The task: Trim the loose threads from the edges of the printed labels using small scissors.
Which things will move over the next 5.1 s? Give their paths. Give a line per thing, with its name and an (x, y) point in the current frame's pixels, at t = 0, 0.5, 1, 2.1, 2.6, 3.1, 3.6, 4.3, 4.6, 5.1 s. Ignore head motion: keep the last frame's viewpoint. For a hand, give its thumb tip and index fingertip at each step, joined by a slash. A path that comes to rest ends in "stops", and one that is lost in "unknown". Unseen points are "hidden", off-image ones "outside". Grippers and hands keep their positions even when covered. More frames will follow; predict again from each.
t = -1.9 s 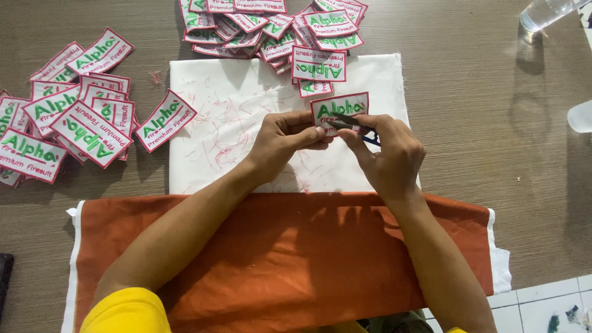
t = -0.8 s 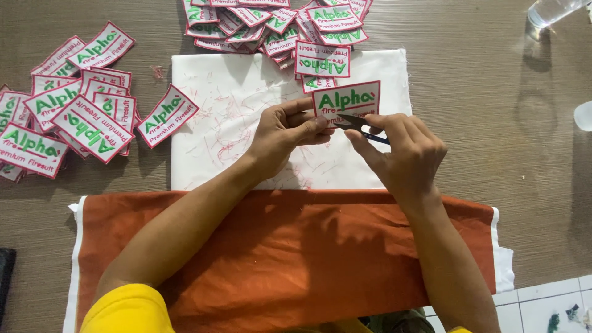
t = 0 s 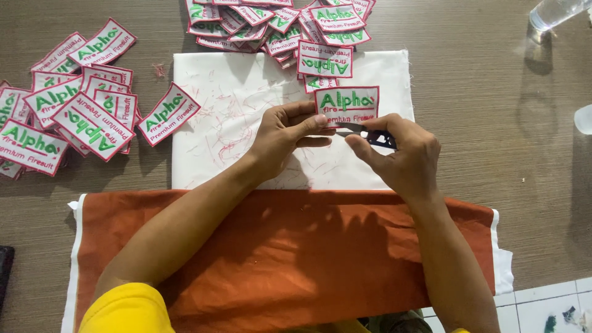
white embroidered Alpha label with red border: (347, 106) (351, 107) (350, 106) (353, 113) (350, 114) (342, 122) (355, 110) (352, 111) (350, 119) (344, 108)
small black thread snips: (369, 135) (364, 139) (365, 132) (372, 158) (428, 130) (383, 136) (396, 130) (395, 126) (401, 120) (361, 123)
left hand: (326, 118)/(330, 105) (327, 120)/(330, 108) (326, 122)/(330, 109) (335, 142)/(342, 127) (331, 135)/(339, 124) (342, 144)/(335, 109) (312, 102)/(322, 104) (332, 125)/(336, 114) (327, 121)/(329, 105) (323, 118)/(314, 87)
right hand: (351, 138)/(365, 125) (350, 135)/(362, 130) (350, 132)/(366, 123) (349, 131)/(365, 123) (422, 104)/(396, 129) (355, 130)/(352, 128) (364, 116)/(360, 113) (361, 116)/(361, 114) (400, 125)/(409, 107) (344, 121)/(365, 112)

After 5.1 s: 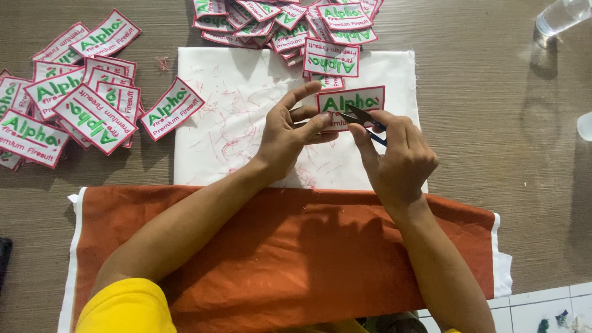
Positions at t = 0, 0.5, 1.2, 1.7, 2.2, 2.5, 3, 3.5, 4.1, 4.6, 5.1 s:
white embroidered Alpha label with red border: (352, 108) (354, 116) (358, 124) (358, 122) (332, 134) (327, 136) (327, 139) (327, 145) (336, 149) (341, 160) (348, 137)
small black thread snips: (369, 124) (368, 129) (397, 119) (395, 129) (382, 127) (378, 126) (396, 128) (375, 131) (382, 133) (432, 118) (400, 129)
left hand: (330, 117)/(322, 85) (327, 120)/(321, 87) (333, 126)/(330, 89) (294, 85)/(326, 93) (329, 121)/(335, 111) (325, 122)/(334, 112) (325, 125)/(336, 115) (330, 131)/(342, 118) (338, 134)/(347, 121) (348, 148)/(353, 135) (257, 74)/(292, 110)
right hand: (352, 122)/(373, 112) (352, 127)/(369, 118) (370, 118)/(394, 109) (376, 118)/(374, 129) (367, 123)/(383, 120) (358, 126)/(386, 119) (387, 129)/(395, 121) (359, 130)/(380, 127) (363, 128)/(385, 130) (410, 103)/(402, 109) (379, 118)/(372, 135)

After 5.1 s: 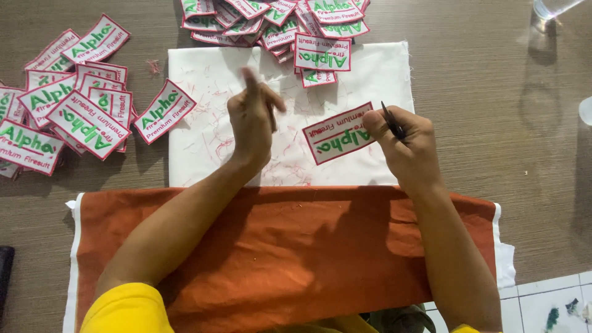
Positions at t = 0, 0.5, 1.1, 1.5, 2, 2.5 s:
white embroidered Alpha label with red border: (341, 133) (321, 119) (319, 121) (315, 125) (315, 122) (319, 126)
small black thread snips: (393, 123) (394, 122) (378, 120) (370, 126) (367, 131) (380, 127)
left hand: (246, 74)/(284, 108) (328, 126)/(330, 111) (327, 128)/(329, 107) (329, 134)/(329, 107) (336, 129)/(333, 98) (328, 127)/(331, 112)
right hand: (372, 113)/(366, 130) (372, 115)/(389, 111) (361, 118)/(385, 113) (356, 126)/(371, 125) (352, 130)/(371, 128) (362, 125)/(379, 127)

